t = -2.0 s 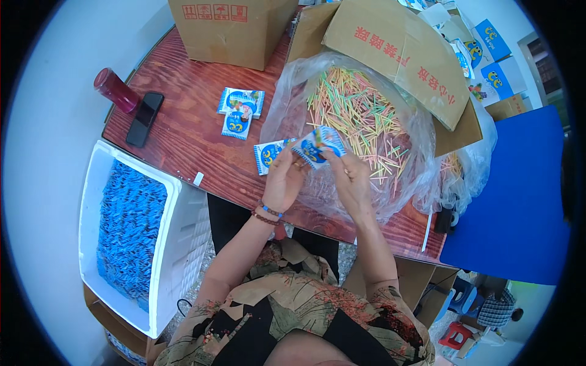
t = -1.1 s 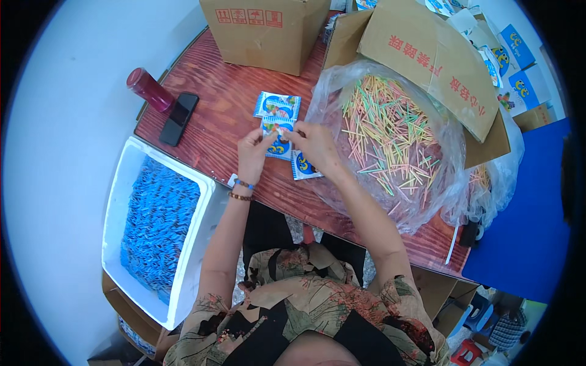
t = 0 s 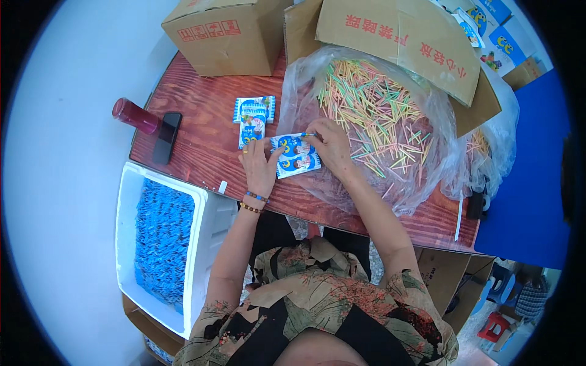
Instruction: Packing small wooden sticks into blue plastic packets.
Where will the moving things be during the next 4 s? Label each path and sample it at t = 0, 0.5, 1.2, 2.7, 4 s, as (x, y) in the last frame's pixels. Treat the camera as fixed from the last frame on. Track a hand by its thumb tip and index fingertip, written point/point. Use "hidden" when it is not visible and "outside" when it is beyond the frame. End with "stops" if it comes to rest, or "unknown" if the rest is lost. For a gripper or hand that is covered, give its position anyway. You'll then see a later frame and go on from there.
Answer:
blue and white plastic packet: (295, 152) (304, 158) (304, 161) (297, 158) (306, 159)
bunch of small colored sticks: hidden hidden hidden (358, 90) (374, 115)
left hand: (283, 151)/(271, 143) (292, 152)/(293, 148) (285, 160)/(291, 158) (276, 159)/(287, 162) (290, 157)/(298, 161)
right hand: (308, 138)/(313, 134) (314, 152)/(313, 149) (325, 155)/(324, 160) (346, 91)/(352, 83) (373, 108)/(364, 105)

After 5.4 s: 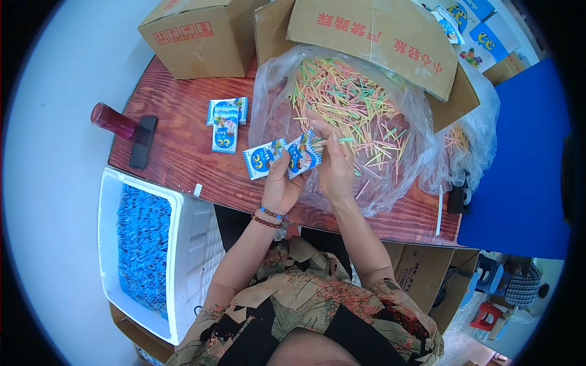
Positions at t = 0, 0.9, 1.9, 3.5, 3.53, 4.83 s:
blue and white plastic packet: (300, 155) (253, 150) (227, 140) stops
blue and white plastic packet: (264, 158) (264, 158) (264, 158) (271, 163) (271, 163) (278, 166)
left hand: (285, 151)/(295, 144) (250, 158)/(251, 147) (225, 159)/(213, 150) (259, 155)/(260, 151) (259, 155)/(260, 151) (259, 160)/(266, 157)
right hand: (331, 135)/(313, 123) (256, 146)/(255, 146) (253, 124)/(261, 119) (283, 152)/(282, 150) (283, 153)/(281, 150) (324, 113)/(336, 103)

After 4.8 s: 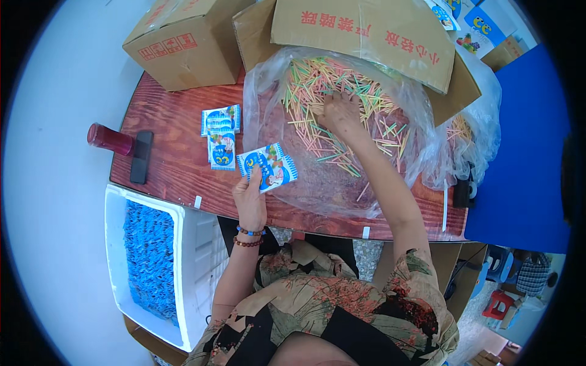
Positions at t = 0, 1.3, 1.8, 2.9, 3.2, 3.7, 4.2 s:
blue and white plastic packet: (274, 174) (272, 178) (275, 171) (276, 166) (274, 164) (246, 159) (220, 154)
bunch of small colored sticks: hidden (323, 111) (340, 116) (313, 147) (276, 154) hidden hidden
left hand: (254, 168)/(262, 165) (256, 173)/(262, 169) (258, 168)/(266, 164) (262, 158)/(269, 154) (264, 156)/(272, 149) (234, 162)/(242, 150) (213, 164)/(203, 156)
right hand: (318, 113)/(330, 102) (318, 120)/(318, 116) (337, 111)/(327, 110) (304, 147)/(296, 137) (285, 148)/(274, 127) (257, 156)/(258, 153) (226, 143)/(232, 144)

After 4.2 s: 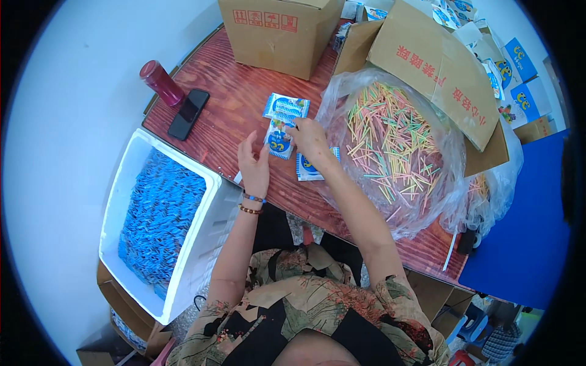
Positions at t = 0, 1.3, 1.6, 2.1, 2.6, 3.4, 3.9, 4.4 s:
blue and white plastic packet: (316, 164) (321, 162) (321, 171) (324, 179) (327, 170) (335, 181) (328, 177) (323, 175)
left hand: (265, 146)/(258, 135) (287, 150)/(276, 135) (307, 161)/(308, 157) (310, 168)/(311, 165) (309, 164)/(313, 164) (309, 171)/(315, 169) (307, 171)/(313, 170) (299, 172)/(308, 170)
right hand: (286, 131)/(289, 134) (340, 155)/(339, 156) (330, 167)/(328, 165) (330, 172)/(329, 170) (351, 176)/(350, 173) (347, 188)/(345, 182) (399, 167)/(399, 164) (391, 165)/(406, 159)

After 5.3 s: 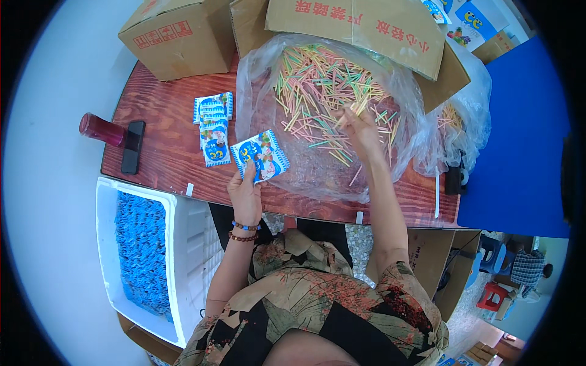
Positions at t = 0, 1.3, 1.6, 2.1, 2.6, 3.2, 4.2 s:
blue and white plastic packet: (266, 163) (280, 159) (284, 153) (270, 151) (264, 144) (282, 141) (220, 143)
bunch of small colored sticks: (354, 112) (320, 139) (319, 143) (338, 135) (289, 141) hidden hidden
left hand: (247, 166)/(254, 160) (268, 152)/(275, 150) (268, 148)/(278, 148) (256, 151)/(269, 143) (252, 151)/(261, 139) (263, 152)/(247, 130) (218, 146)/(202, 140)
right hand: (347, 110)/(342, 109) (324, 136)/(318, 133) (308, 140)/(296, 130) (322, 134)/(309, 124) (281, 147)/(279, 138) (298, 134)/(295, 136) (268, 139)/(273, 128)

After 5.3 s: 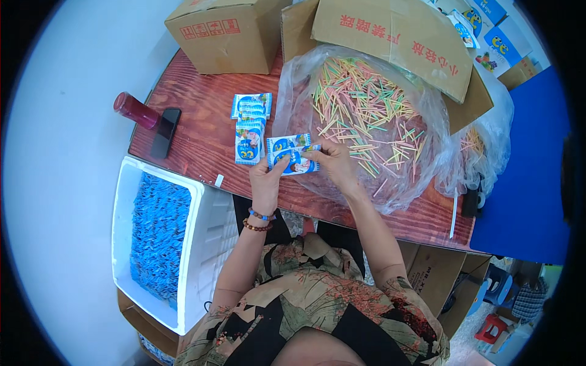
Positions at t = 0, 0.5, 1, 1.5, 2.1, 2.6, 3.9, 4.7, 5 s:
blue and white plastic packet: (296, 161) (292, 162) (286, 170) (288, 173) (285, 173) (287, 174) stops
bunch of small colored sticks: hidden hidden hidden hidden (348, 143) (351, 137) (386, 105) (376, 112) (390, 108)
left hand: (286, 157)/(288, 152) (278, 158)/(285, 155) (273, 165)/(281, 165) (275, 169)/(282, 166) stops
right hand: (305, 154)/(303, 152) (325, 151)/(319, 152) (347, 176)/(349, 167) (355, 146)/(357, 132) (351, 152)/(355, 134) (355, 146)/(357, 143) (380, 107)/(378, 106) (375, 122)/(377, 112) (381, 109)/(377, 105)

